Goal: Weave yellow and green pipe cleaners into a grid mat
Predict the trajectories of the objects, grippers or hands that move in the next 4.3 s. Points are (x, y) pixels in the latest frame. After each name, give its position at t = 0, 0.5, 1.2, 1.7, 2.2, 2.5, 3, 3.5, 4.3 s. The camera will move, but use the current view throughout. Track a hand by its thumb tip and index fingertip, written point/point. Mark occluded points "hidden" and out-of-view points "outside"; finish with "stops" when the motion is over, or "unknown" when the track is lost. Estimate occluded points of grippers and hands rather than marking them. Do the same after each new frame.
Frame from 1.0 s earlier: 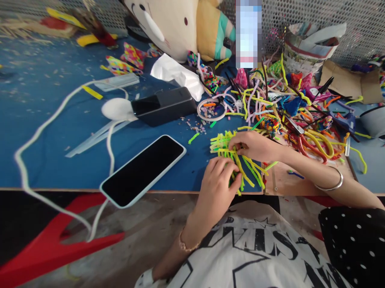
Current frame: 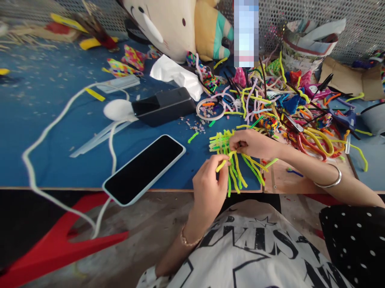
left hand: (223, 163)/(230, 162) (233, 161)/(240, 159) (230, 169)/(236, 173) (224, 170)/(227, 167) (219, 171)/(217, 166) (215, 169)/(209, 166) (226, 169)/(230, 172) (225, 170)/(234, 169) (222, 171)/(225, 173)
right hand: (244, 149)/(237, 153) (238, 152)/(235, 154) (236, 154)/(229, 155) (238, 154)/(230, 157) (237, 155)/(230, 160) (235, 156)/(232, 159) (238, 145)/(228, 147) (239, 147)/(238, 152) (229, 156)/(225, 160)

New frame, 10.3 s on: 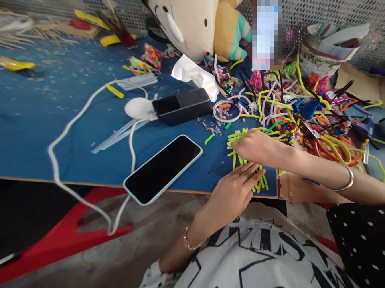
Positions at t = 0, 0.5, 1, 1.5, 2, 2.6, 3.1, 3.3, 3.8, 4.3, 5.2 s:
left hand: (249, 183)/(264, 171) (248, 183)/(266, 170) (249, 182)/(265, 170) (248, 183)/(265, 170) (248, 182)/(265, 169) (246, 183)/(266, 170) (246, 182)/(267, 172) (242, 179)/(258, 178) (257, 178)/(263, 166) (255, 178)/(263, 167) (254, 178)/(265, 169)
right hand: (245, 145)/(243, 152) (242, 143)/(241, 150) (243, 143)/(244, 148) (245, 140)/(244, 148) (250, 144)/(245, 150) (252, 144)/(246, 148) (255, 143)/(255, 151) (254, 147)/(254, 155) (255, 148)/(253, 152) (256, 150)/(252, 150) (256, 146)/(253, 151)

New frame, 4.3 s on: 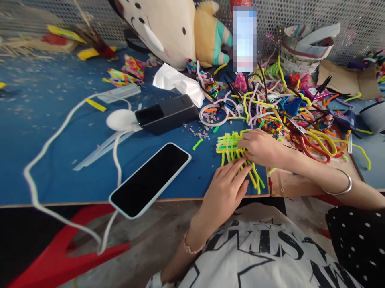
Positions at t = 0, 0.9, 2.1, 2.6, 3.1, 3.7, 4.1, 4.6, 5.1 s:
left hand: (245, 178)/(252, 167) (244, 178)/(255, 168) (243, 180)/(261, 167) (243, 178)/(261, 165) (243, 182)/(255, 171) (256, 181)/(256, 163) (255, 180)/(253, 165) (253, 174)/(251, 167) (253, 174)/(250, 167)
right hand: (246, 150)/(242, 151) (245, 147)/(243, 152) (247, 146)/(242, 152) (249, 144)/(241, 150) (250, 139)/(241, 145) (244, 143)/(245, 147) stops

